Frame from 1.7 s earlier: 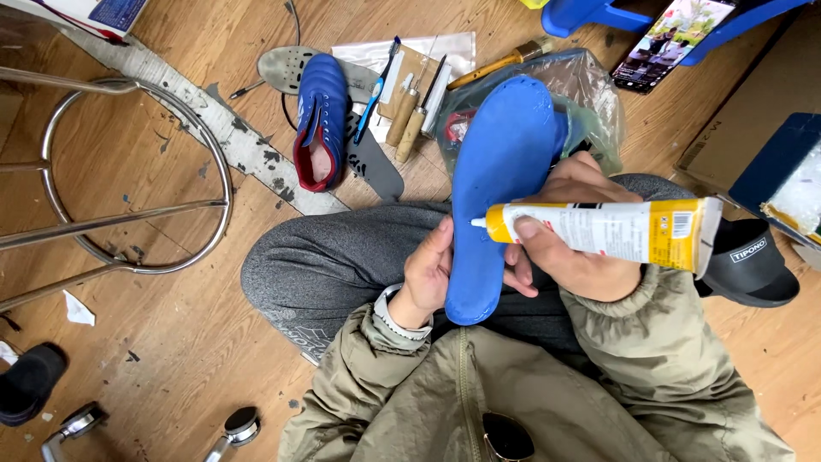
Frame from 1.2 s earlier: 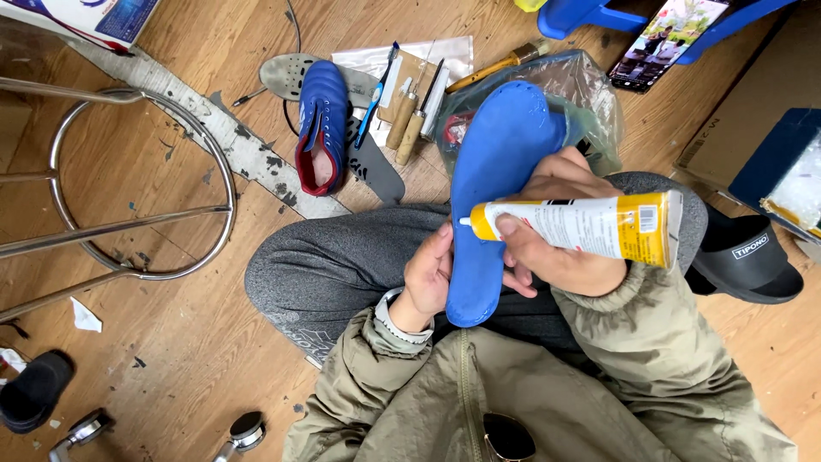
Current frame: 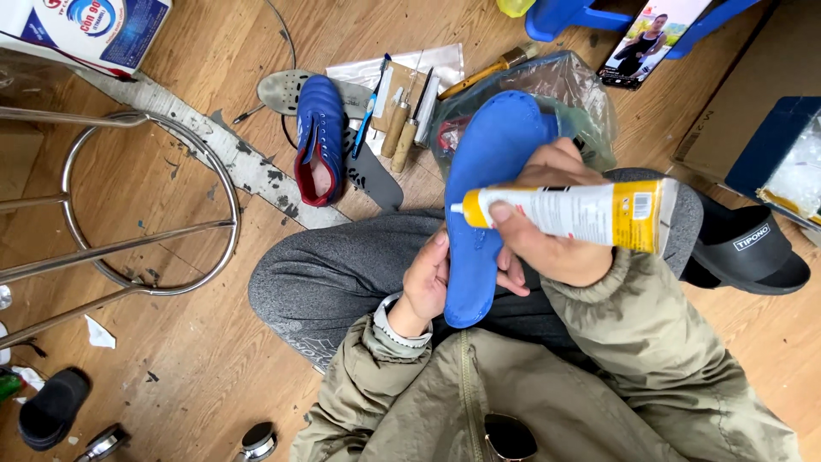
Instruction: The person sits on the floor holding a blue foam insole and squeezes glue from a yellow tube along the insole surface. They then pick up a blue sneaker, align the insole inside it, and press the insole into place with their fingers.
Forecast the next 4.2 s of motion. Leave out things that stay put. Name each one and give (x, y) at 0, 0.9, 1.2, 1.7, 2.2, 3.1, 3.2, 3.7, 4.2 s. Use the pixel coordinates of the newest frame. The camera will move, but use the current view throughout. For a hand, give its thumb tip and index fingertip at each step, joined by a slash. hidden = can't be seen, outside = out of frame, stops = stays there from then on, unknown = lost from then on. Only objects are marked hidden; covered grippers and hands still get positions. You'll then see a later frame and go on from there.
blue shoe sole (insole): (485, 182) (464, 195) (462, 195) (462, 189) (464, 196) (466, 195) (464, 195) (464, 193) (459, 190)
yellow and white glue tube: (568, 213) (618, 191) (614, 200) (598, 233) (626, 178) (624, 181) (614, 202) (610, 223) (574, 261)
left hand: (443, 234)/(500, 223) (420, 236)/(472, 208) (421, 237)/(472, 211) (422, 237)/(467, 210) (424, 240)/(474, 221) (425, 242)/(476, 223) (424, 242)/(475, 224) (423, 242)/(473, 218) (429, 236)/(462, 196)
right hand: (500, 202)/(509, 210) (542, 186)/(559, 185) (539, 191)/(556, 193) (519, 226)/(538, 216) (550, 169)/(563, 169) (552, 172)/(572, 152) (544, 184)/(563, 168) (537, 210)/(549, 200) (512, 242)/(523, 242)

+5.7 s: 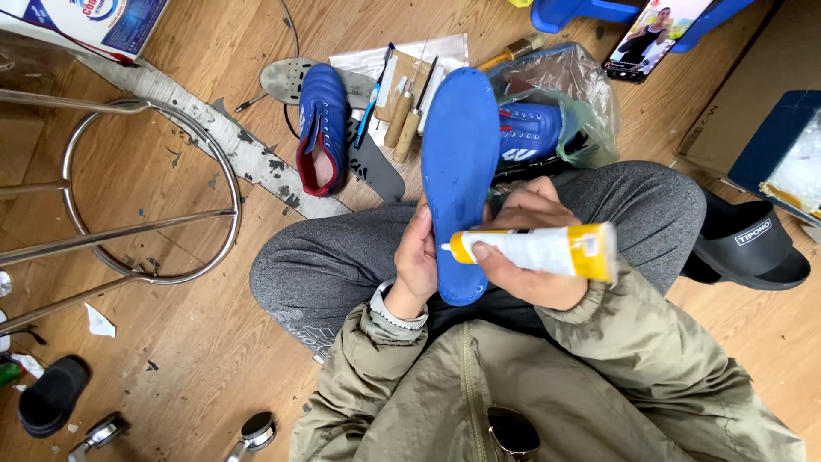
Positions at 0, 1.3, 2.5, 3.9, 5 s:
blue shoe sole (insole): (459, 182) (218, 62) (111, 208) (272, 350) (388, 326)
yellow and white glue tube: (532, 249) (475, 73) (457, 61) stops
blue sneaker with red lining: (322, 130) (322, 130) (376, 139) (482, 185) (491, 232)
left hand: (418, 212)/(441, 169) (199, 120)/(240, 87) (177, 248)/(213, 198) (419, 303)/(391, 237) (462, 282)/(450, 222)
right hand: (483, 234)/(485, 233) (474, 77)/(480, 66) (324, 82)/(339, 132) (422, 139)/(409, 148) (433, 189)/(420, 190)

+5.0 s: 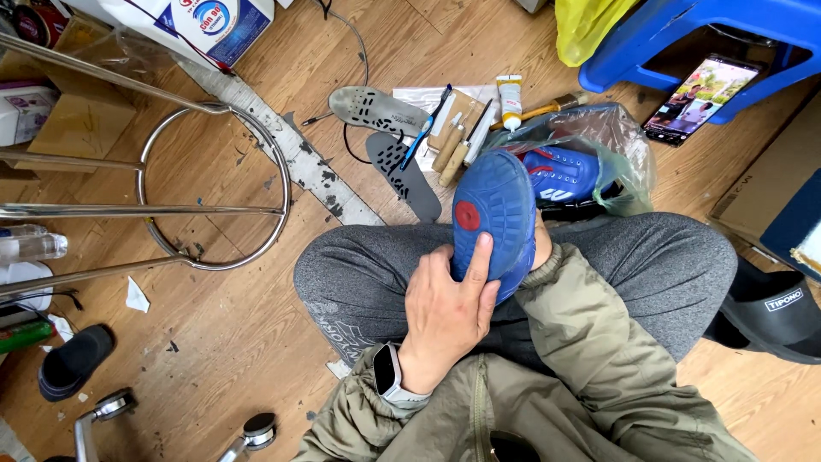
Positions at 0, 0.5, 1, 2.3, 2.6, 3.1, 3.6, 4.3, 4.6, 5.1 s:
blue shoe sole (insole): (493, 221) (487, 217) (410, 265) (378, 149) (394, 149) stops
yellow and white glue tube: (511, 101) (511, 101) (511, 101) (511, 101) (522, 97) (540, 82) (558, 66) (605, 48) stops
blue sneaker with red lining: (518, 263) (517, 261) (468, 292) (354, 170) (366, 155) stops
small white glue cap: hidden hidden hidden hidden hidden hidden (499, 124) (523, 152) stops
left hand: (496, 285)/(493, 229) (496, 274)/(489, 224) (433, 279)/(402, 226) (377, 151)/(354, 97) (449, 119)/(463, 103) (451, 137)/(466, 130) (497, 129)/(500, 118) (526, 159)/(521, 148) stops
right hand: (468, 215)/(455, 215) (431, 253)/(417, 250) (418, 278)/(406, 274) (518, 114)/(548, 109) (508, 123)/(542, 116) (533, 99)/(544, 111) (555, 83)/(531, 112) (600, 93)/(552, 122) stops

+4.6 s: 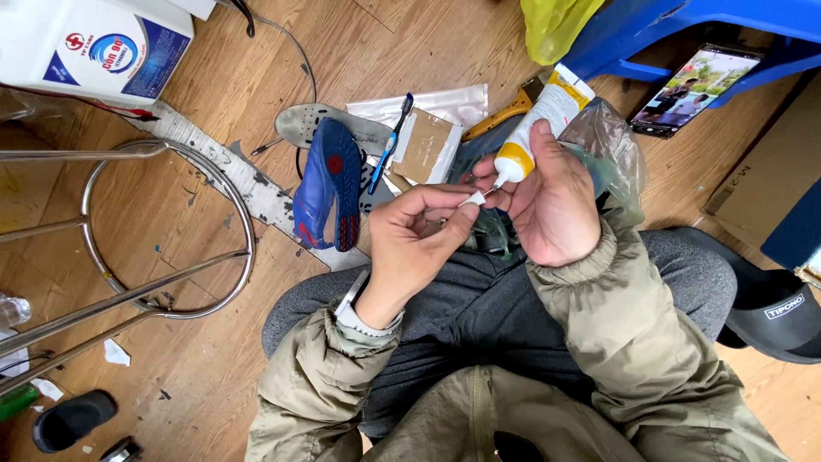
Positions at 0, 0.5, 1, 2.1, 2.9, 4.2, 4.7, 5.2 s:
yellow and white glue tube: (543, 124) (541, 124) (540, 126) (533, 128) (538, 130) (499, 114) (487, 76) (482, 83)
blue sneaker with red lining: (312, 193) (312, 193) (312, 193) (312, 193) (312, 193) (312, 193) (322, 203) (322, 212)
small white glue cap: (475, 199) (475, 198) (476, 197) (474, 198) (468, 180) (452, 153) hidden hidden
left hand: (479, 209)/(473, 195) (480, 207)/(473, 192) (477, 209)/(471, 195) (478, 209)/(468, 197) (477, 183)/(466, 166) (458, 160)/(438, 170) (337, 159)/(294, 134) (345, 192)/(312, 162)
right hand: (553, 119)/(503, 157) (551, 119)/(503, 156) (548, 119)/(502, 158) (541, 121)/(497, 160) (531, 134)/(495, 136) (487, 116)/(472, 128) (485, 80)/(501, 100) (495, 75)/(496, 68)

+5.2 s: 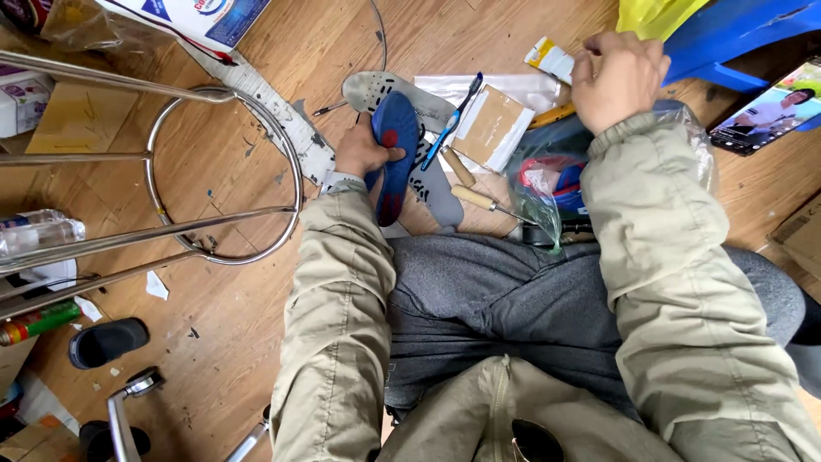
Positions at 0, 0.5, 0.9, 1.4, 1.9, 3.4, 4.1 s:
blue shoe sole (insole): (396, 154) (434, 126) (449, 194) (453, 209) (455, 210) (457, 242) (474, 223)
blue sneaker with red lining: (373, 173) (443, 202) (469, 254) (515, 237) (508, 217) (508, 243) (527, 212)
left hand: (398, 157)/(371, 123) (434, 110)/(398, 88) (457, 177)/(413, 156) (445, 200)/(433, 194) (453, 209)/(434, 199) (369, 197)/(387, 206) (374, 173)/(391, 175)
right hand: (586, 59)/(589, 51) (483, 271)/(537, 159) (491, 290)/(547, 214) (510, 310)/(536, 222) (521, 309)/(536, 222) (545, 338)/(552, 237) (534, 306)/(589, 233)

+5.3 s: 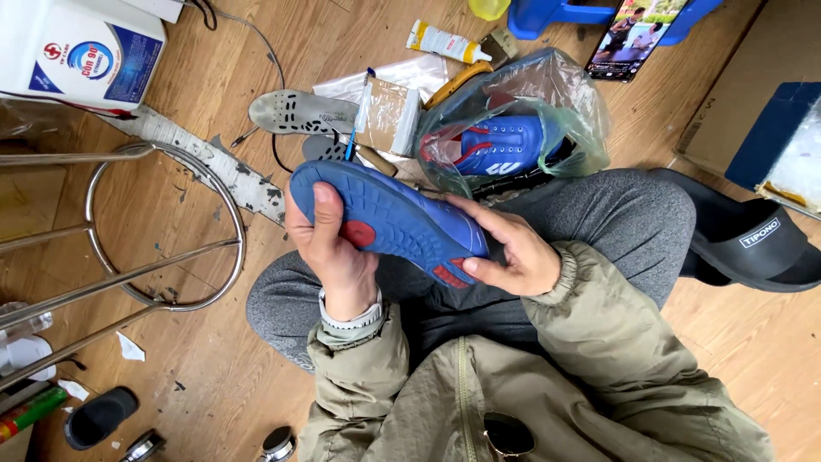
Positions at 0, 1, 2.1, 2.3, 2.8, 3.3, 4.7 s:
blue shoe sole (insole): (387, 225) (447, 224) (409, 144) (399, 97) (391, 147) (400, 206) (396, 157)
blue sneaker with red lining: (436, 218) (404, 184) (351, 102) (381, 52) (399, 89) (340, 209) (383, 122)
left hand: (317, 183)/(327, 191) (445, 225)/(439, 212) (394, 144)/(385, 133) (447, 186)/(415, 162) (557, 316)/(553, 322) (484, 356)/(472, 353) (388, 167)/(396, 155)
right hand: (464, 272)/(448, 202) (456, 243)/(448, 212) (411, 147)/(415, 133) (412, 89)/(425, 84) (398, 123)/(414, 119) (451, 154)/(462, 158) (392, 154)/(397, 152)

